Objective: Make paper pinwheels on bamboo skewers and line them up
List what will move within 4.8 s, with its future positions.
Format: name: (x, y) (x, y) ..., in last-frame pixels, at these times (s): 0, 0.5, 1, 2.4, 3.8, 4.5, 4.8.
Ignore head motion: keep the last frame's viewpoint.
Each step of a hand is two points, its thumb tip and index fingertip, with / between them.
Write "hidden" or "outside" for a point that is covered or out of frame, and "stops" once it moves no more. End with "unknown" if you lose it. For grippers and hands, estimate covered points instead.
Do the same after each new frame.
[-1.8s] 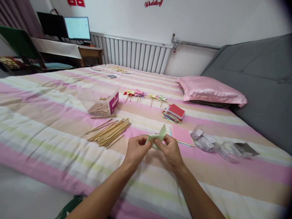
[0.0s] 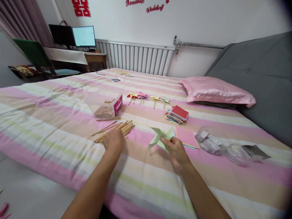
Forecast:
light green paper pinwheel: (162, 137) (161, 138) (161, 138) (163, 145) (181, 146) (173, 142) (171, 144)
bamboo skewer: hidden hidden hidden (140, 129) (160, 158) (156, 139) (154, 141)
right hand: (162, 138)/(161, 136) (161, 138)/(160, 136) (161, 139)/(160, 137) (162, 145)/(160, 144) (183, 144)/(180, 144) (173, 142)/(172, 143) (171, 143)/(172, 143)

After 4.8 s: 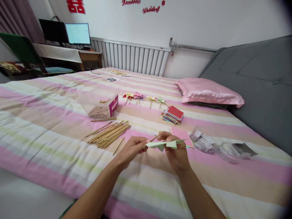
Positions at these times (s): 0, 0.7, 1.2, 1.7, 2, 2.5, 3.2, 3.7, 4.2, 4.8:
light green paper pinwheel: (166, 144) (168, 148) (168, 149) (167, 149) (168, 147) (170, 143) (156, 124) (158, 126) (160, 126) (161, 126)
bamboo skewer: (150, 142) (155, 146) (156, 146) hidden hidden hidden (151, 138) (152, 137) (152, 138) (153, 141)
left hand: (151, 142)/(150, 152) (155, 147)/(157, 153) (155, 147)/(158, 153) (154, 146)/(155, 151) (155, 146)/(157, 151) (157, 147)/(160, 151) (153, 141)/(156, 140) (153, 141)/(156, 140) (151, 141)/(155, 145) (153, 141)/(155, 147)
right hand: (166, 144)/(167, 144) (168, 148)/(169, 146) (168, 149)/(170, 146) (168, 149)/(169, 147) (169, 147)/(169, 145) (170, 143)/(173, 141) (176, 132)/(170, 131) (169, 133)/(167, 135) (168, 134)/(165, 136) (161, 137)/(160, 139)

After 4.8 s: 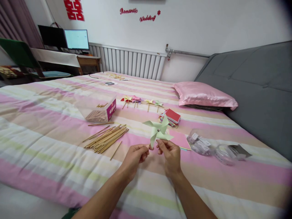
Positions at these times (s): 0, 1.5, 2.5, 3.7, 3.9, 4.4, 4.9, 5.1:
light green paper pinwheel: (158, 130) (165, 137) (161, 134) (154, 129) (151, 127) stops
bamboo skewer: (151, 145) (155, 149) (152, 144) (148, 140) (145, 140) stops
left hand: (150, 145)/(153, 151) (153, 152)/(157, 156) (151, 149)/(154, 152) (147, 145)/(150, 148) (143, 143)/(148, 145) stops
right hand: (159, 141)/(157, 143) (164, 138)/(164, 136) (175, 134)/(173, 133) (166, 137)/(165, 134) stops

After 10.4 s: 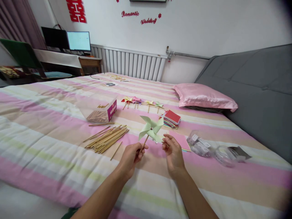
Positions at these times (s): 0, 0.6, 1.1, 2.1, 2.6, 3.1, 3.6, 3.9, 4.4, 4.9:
light green paper pinwheel: (151, 128) (156, 133) (161, 138) (152, 128) (162, 137) (163, 138) (163, 139) (164, 138) (158, 131) (133, 118)
bamboo skewer: (145, 142) (148, 144) (151, 148) (146, 140) (153, 148) (153, 149) (154, 149) (154, 148) (151, 143) (134, 132)
left hand: (143, 147)/(148, 148) (145, 149)/(149, 152) (148, 153)/(152, 156) (143, 146)/(147, 150) (149, 152)/(152, 158) (149, 153)/(153, 158) (150, 154)/(155, 158) (150, 152)/(154, 156) (150, 149)/(153, 152) (137, 137)/(140, 138)
right hand: (166, 137)/(165, 135) (175, 136)/(175, 130) (179, 137)/(169, 132) (161, 141)/(156, 134) (165, 138)/(164, 136) (163, 139)/(163, 139) (163, 140)/(165, 140) (164, 139)/(165, 139) (170, 135)/(166, 132) (139, 150)/(140, 144)

